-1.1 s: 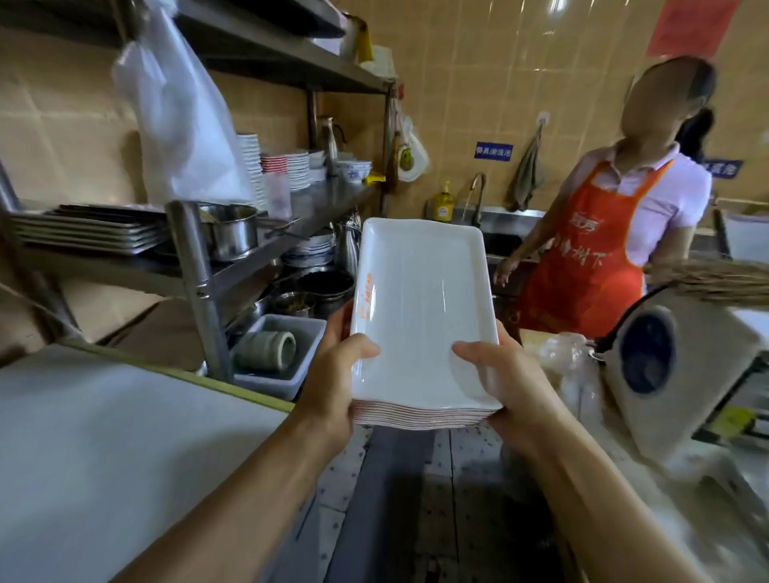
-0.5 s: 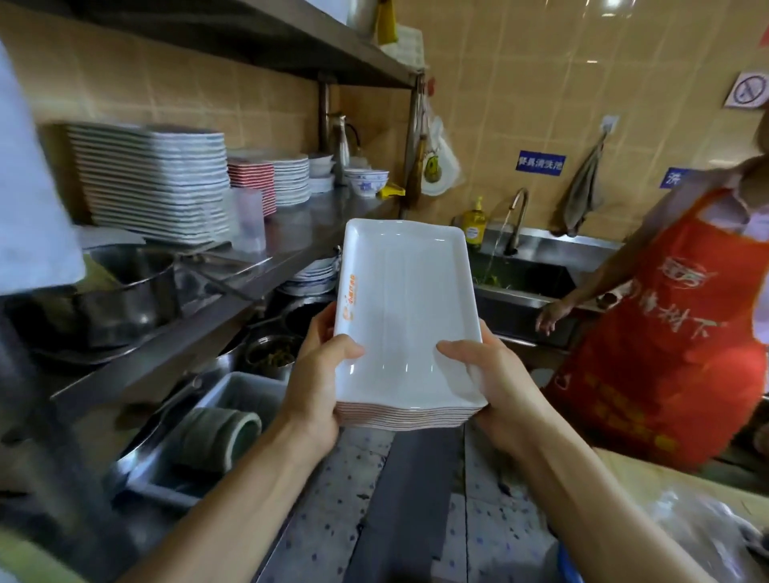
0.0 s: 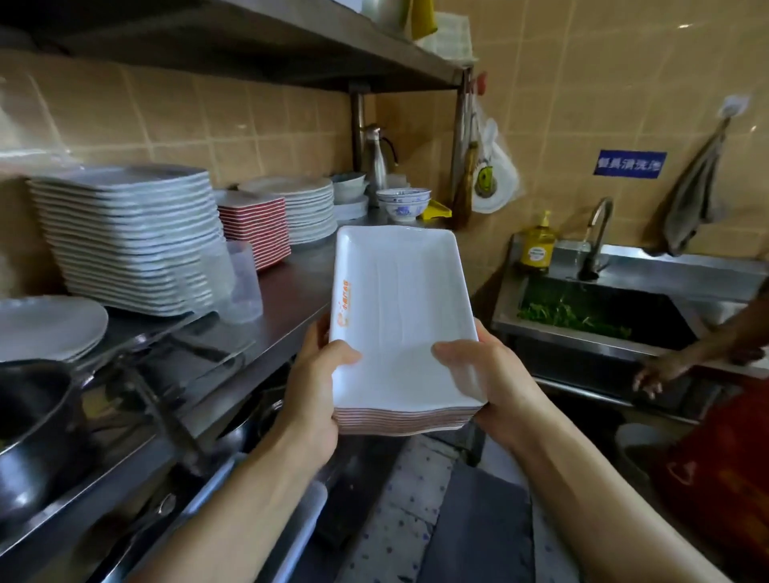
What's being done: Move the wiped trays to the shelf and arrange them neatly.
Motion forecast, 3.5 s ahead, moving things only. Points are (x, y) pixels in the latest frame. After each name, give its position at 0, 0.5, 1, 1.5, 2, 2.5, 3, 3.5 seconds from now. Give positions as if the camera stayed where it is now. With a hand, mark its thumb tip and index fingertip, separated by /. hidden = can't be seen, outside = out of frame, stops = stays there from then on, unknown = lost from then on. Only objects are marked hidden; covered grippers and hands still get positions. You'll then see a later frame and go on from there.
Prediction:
stack of white rectangular trays with red undersides: (402, 327) (409, 247) (351, 213) (297, 173) (289, 174) (299, 166) (291, 166) (266, 172)
left hand: (361, 357)/(362, 312) (388, 269)/(376, 241) (333, 231)/(321, 211) (281, 177)/(266, 169) (274, 176)/(277, 168) (274, 168)/(278, 167) (315, 164)/(266, 143) (272, 199)/(242, 153)
right hand: (433, 358)/(422, 307) (431, 260)/(415, 237) (375, 216)/(353, 205) (311, 168)/(304, 167) (296, 165)/(289, 168) (321, 203)/(313, 132) (305, 198)/(290, 147) (287, 202)/(266, 152)

